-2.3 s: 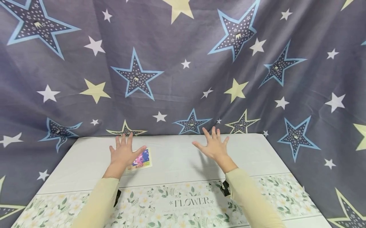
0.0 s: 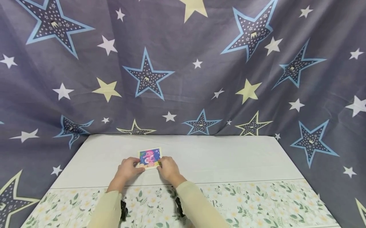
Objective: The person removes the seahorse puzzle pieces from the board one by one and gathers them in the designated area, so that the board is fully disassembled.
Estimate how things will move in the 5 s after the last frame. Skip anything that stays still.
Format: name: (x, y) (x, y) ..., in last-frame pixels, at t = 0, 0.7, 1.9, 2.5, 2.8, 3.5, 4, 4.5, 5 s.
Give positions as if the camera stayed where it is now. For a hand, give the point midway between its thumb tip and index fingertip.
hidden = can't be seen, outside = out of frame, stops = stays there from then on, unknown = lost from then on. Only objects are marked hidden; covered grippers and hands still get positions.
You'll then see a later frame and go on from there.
seahorse puzzle board: (150, 158) (161, 157) (184, 158) (193, 162) (195, 164) stops
blue corner puzzle piece: (156, 152) (166, 150) (189, 152) (199, 155) (201, 158) stops
pink seahorse head puzzle piece: (150, 153) (160, 151) (182, 153) (192, 156) (195, 158) stops
left hand: (138, 164) (150, 162) (174, 164) (183, 168) stops
right hand: (155, 164) (166, 161) (189, 164) (198, 168) (201, 171) (201, 172) (203, 165) (202, 160) (200, 159)

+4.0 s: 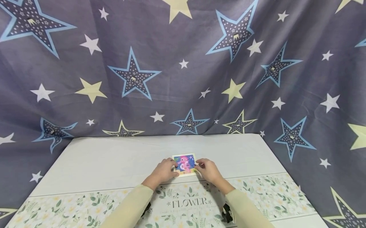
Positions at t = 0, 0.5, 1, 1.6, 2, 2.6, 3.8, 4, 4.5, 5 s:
right hand: (192, 164) (191, 159) (189, 158) stops

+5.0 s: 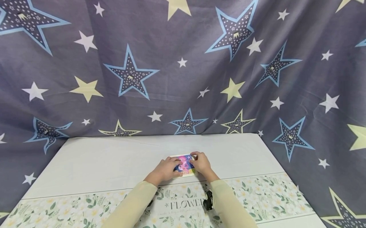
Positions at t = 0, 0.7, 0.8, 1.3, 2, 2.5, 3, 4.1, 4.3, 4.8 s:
blue corner puzzle piece: (189, 158) (189, 157) (189, 157) (189, 157) (188, 156) (188, 156) (191, 155) (205, 154) (208, 153) (216, 153)
right hand: (187, 157) (187, 157) (187, 157) (187, 156) (187, 155) (187, 155) (190, 152) (204, 151) (207, 152) (215, 151)

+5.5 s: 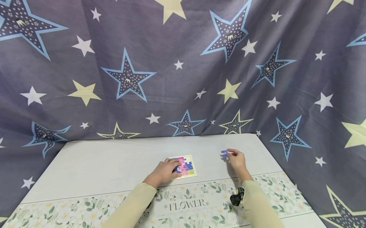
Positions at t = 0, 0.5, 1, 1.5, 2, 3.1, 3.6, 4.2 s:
right hand: (223, 152) (227, 154) (227, 155) (227, 155) (226, 156) (223, 159) stops

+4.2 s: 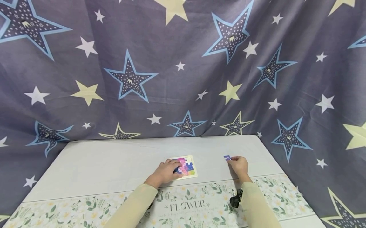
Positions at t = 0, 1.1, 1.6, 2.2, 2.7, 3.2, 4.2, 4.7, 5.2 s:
right hand: (226, 160) (227, 160) (227, 160) (226, 159) (215, 156) (202, 156) (184, 159) (181, 161) (181, 161)

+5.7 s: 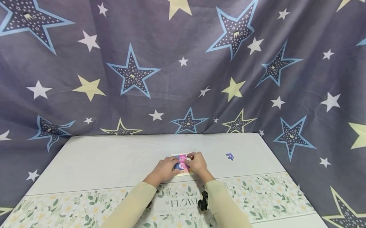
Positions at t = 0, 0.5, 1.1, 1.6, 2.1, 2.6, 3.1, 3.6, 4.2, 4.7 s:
pink seahorse head puzzle piece: (183, 157) (183, 157) (183, 157) (183, 156) (187, 156) (193, 155) (200, 155) (207, 155) (216, 155) (219, 155)
right hand: (183, 158) (183, 158) (183, 157) (183, 156) (187, 156) (193, 155) (200, 155) (207, 155) (216, 155) (219, 156)

